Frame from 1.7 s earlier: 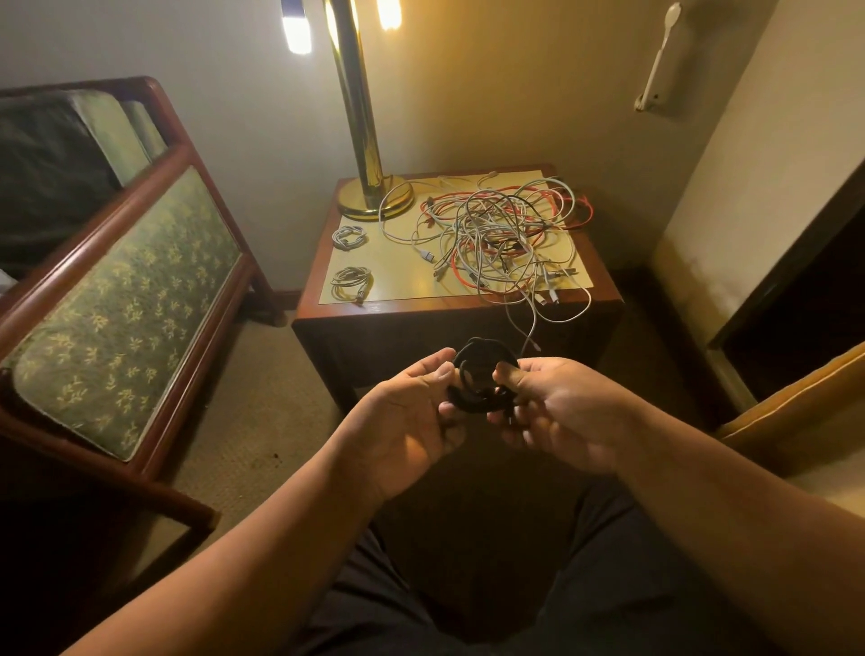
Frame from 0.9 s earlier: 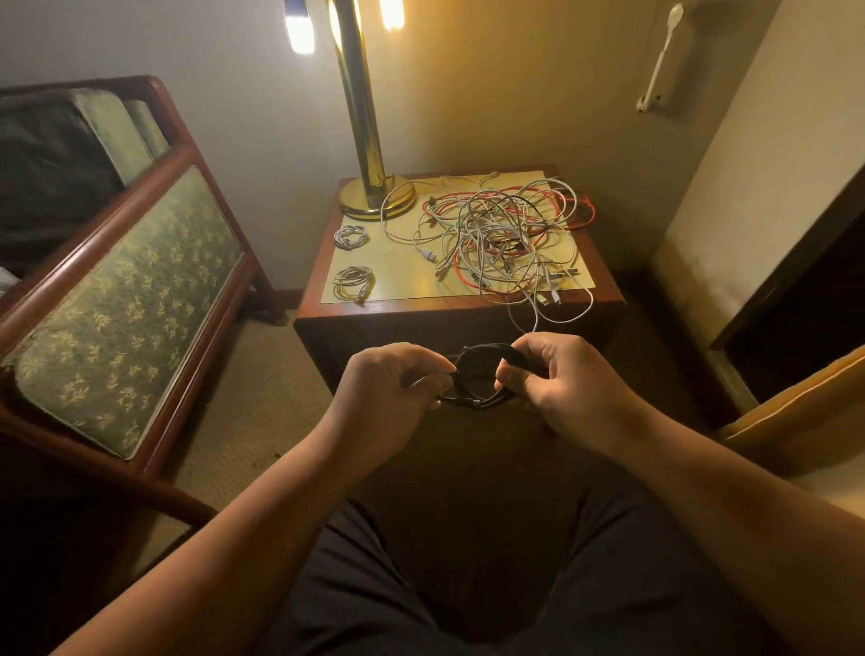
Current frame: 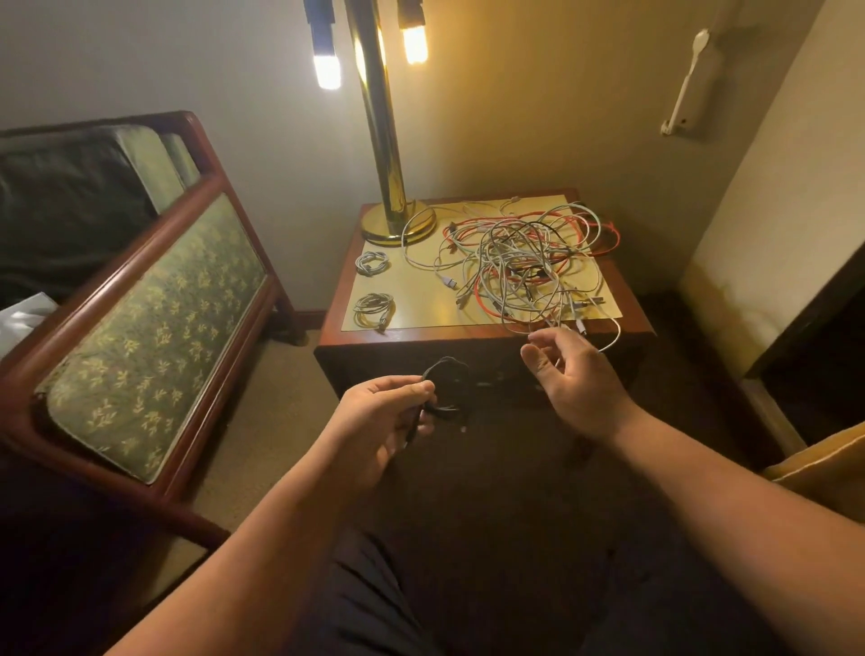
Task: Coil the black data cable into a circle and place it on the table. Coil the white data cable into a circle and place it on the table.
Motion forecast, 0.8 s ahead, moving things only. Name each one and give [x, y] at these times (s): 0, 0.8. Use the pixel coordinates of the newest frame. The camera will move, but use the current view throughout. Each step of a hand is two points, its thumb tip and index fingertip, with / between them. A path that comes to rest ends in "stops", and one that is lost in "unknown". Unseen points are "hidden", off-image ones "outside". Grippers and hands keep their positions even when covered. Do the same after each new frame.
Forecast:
black data cable: [443, 392] [360, 262]
left hand: [431, 391]/[432, 387] [340, 272]/[344, 271]
right hand: [524, 347]/[527, 340] [490, 312]/[507, 275]

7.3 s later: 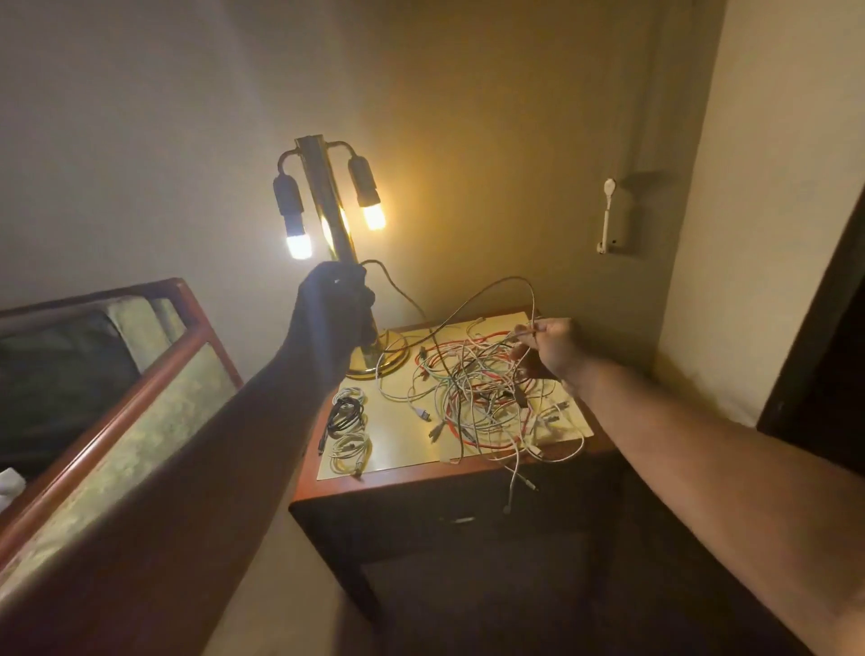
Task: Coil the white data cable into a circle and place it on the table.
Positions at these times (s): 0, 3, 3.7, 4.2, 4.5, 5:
white data cable: [406, 298] [394, 516] [401, 580] [476, 586] [450, 572] [450, 551]
white data cable: hidden [535, 498] [595, 518] [546, 453] [552, 515] [552, 499]
left hand: [359, 276]/[360, 270] [391, 450]/[353, 470] [438, 526]/[453, 434] [490, 564]/[498, 551] [456, 506]/[463, 509] [421, 472]/[401, 424]
right hand: [519, 334]/[513, 340] [551, 422]/[544, 436] [513, 415]/[504, 427] [578, 303]/[564, 332] [479, 451]/[495, 435] [476, 451]/[484, 464]

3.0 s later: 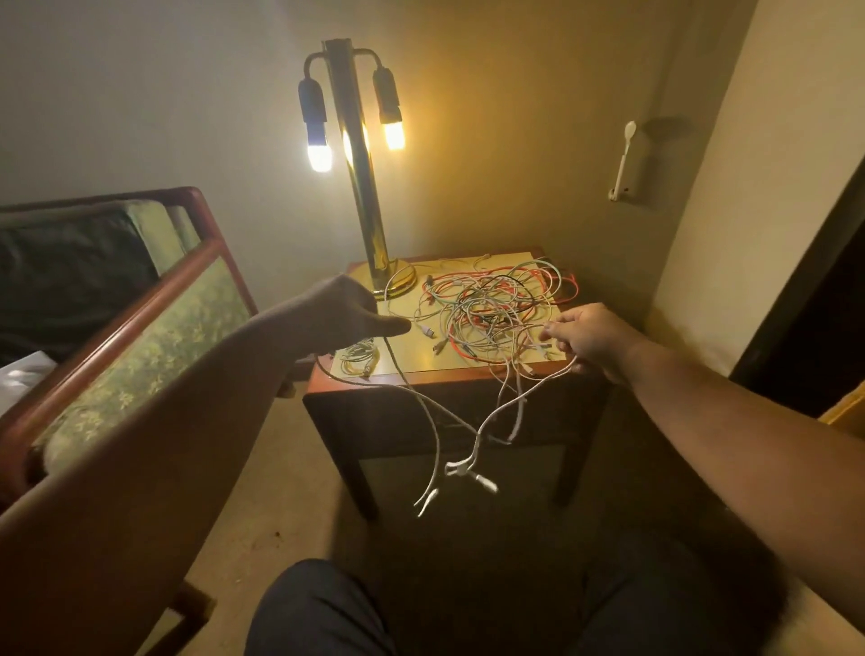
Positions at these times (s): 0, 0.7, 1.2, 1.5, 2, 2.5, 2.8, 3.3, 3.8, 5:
white data cable: [406, 390] [408, 443] [471, 451] [450, 437] [451, 424] [419, 374] [414, 371] [483, 399] [439, 391] [442, 504]
white data cable: [527, 392] [579, 399] [543, 345] [543, 392] [544, 385] [487, 258] hidden hidden hidden hidden
left hand: [411, 325]/[375, 342] [443, 402]/[461, 331] [485, 434]/[492, 427] [460, 387]/[466, 390] [431, 358]/[414, 320] [425, 325]/[431, 322] [419, 323]/[432, 315] [469, 335]/[486, 330] [410, 364]/[430, 339] [450, 464]/[452, 430]
right hand: [549, 329]/[541, 341] [518, 311]/[509, 322] [589, 211]/[574, 237] [487, 333]/[500, 330] [481, 343]/[487, 356] [466, 271]/[481, 270] [470, 266]/[493, 247] [484, 430]/[482, 415] [511, 454]/[525, 486] [494, 469]/[469, 466]

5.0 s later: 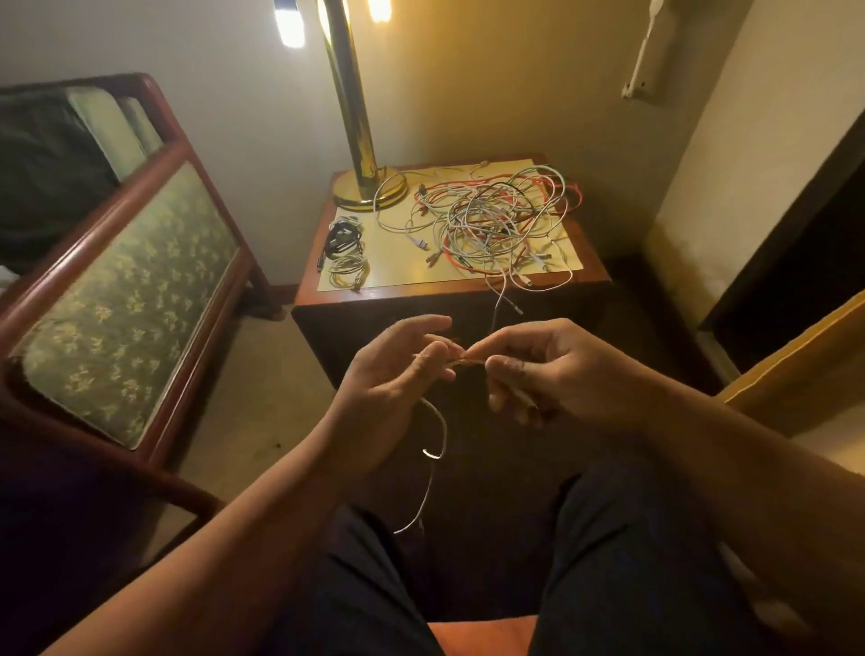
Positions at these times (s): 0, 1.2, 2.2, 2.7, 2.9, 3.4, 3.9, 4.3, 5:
white data cable: [439, 399] [494, 407] [504, 403] [457, 419] [465, 403] [509, 395] [474, 412] [515, 384] [482, 421]
left hand: [448, 357]/[450, 329] [510, 437]/[513, 474] [502, 428]/[515, 475] [434, 362]/[430, 403] [443, 377]/[468, 401] [506, 415]/[508, 465] [448, 374]/[451, 399] [522, 442]/[523, 478] [448, 380]/[456, 390]
right hand: [493, 365]/[467, 363] [492, 381]/[476, 378] [502, 341]/[482, 340] [464, 390]/[440, 439] [463, 382]/[443, 406] [499, 365]/[481, 384] [466, 385]/[448, 411] [517, 325]/[490, 336] [469, 399]/[456, 422]

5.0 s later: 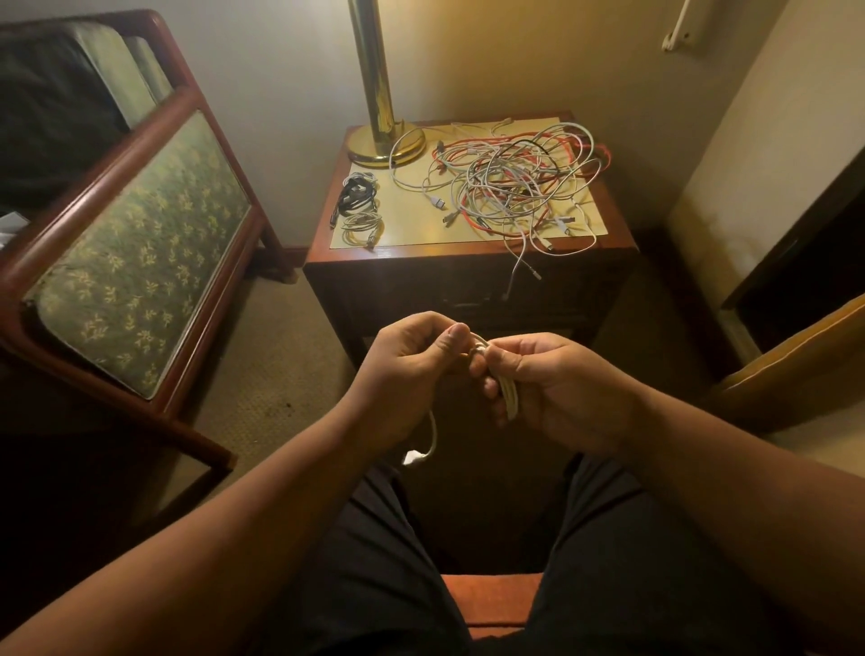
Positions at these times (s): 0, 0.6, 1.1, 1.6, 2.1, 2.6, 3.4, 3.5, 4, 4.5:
white data cable: [497, 376] [494, 367] [492, 366] [487, 375] [478, 376] [483, 357] [480, 345] stops
left hand: [463, 333]/[471, 345] [461, 336]/[464, 322] [467, 332]/[481, 343] [479, 356]/[508, 340] [448, 373]/[452, 362] [442, 358]/[456, 348] [462, 348]/[458, 331] [465, 350]/[455, 326] [466, 345]/[488, 322] [449, 351]/[445, 320]
right hand: [485, 352]/[470, 375] [493, 331]/[486, 364] [497, 326]/[475, 356] [489, 345]/[494, 370] [492, 374]/[489, 383] [498, 358]/[489, 367] [493, 357]/[485, 359] [492, 364]/[490, 366] [494, 348]/[495, 346] [501, 346]/[491, 344]

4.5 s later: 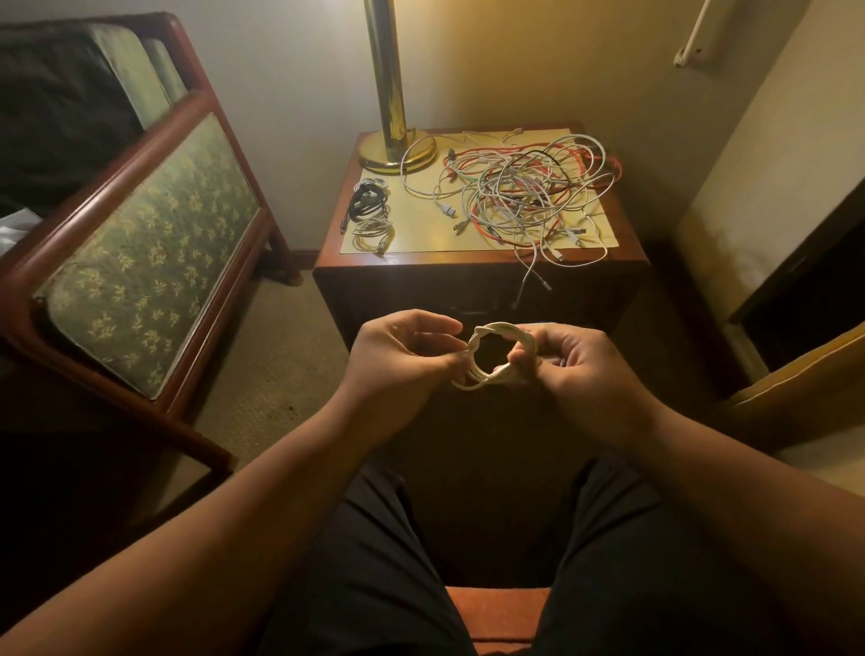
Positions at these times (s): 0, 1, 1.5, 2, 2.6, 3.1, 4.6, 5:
white data cable: [497, 354] [496, 355] [491, 365] [492, 363] [494, 364] [502, 357] [489, 332] [489, 330]
left hand: [463, 362]/[459, 330] [455, 367]/[458, 360] [470, 366]/[476, 375] [478, 363]/[470, 359] [480, 373]/[469, 370] [488, 382]/[475, 340] [481, 343]/[479, 361] [459, 335]/[466, 355]
right hand: [515, 358]/[505, 355] [512, 366]/[499, 366] [503, 381]/[489, 380] [495, 379]/[486, 383] [506, 373]/[498, 374] [512, 357]/[505, 351] [512, 353]/[510, 344] [517, 351]/[512, 345]

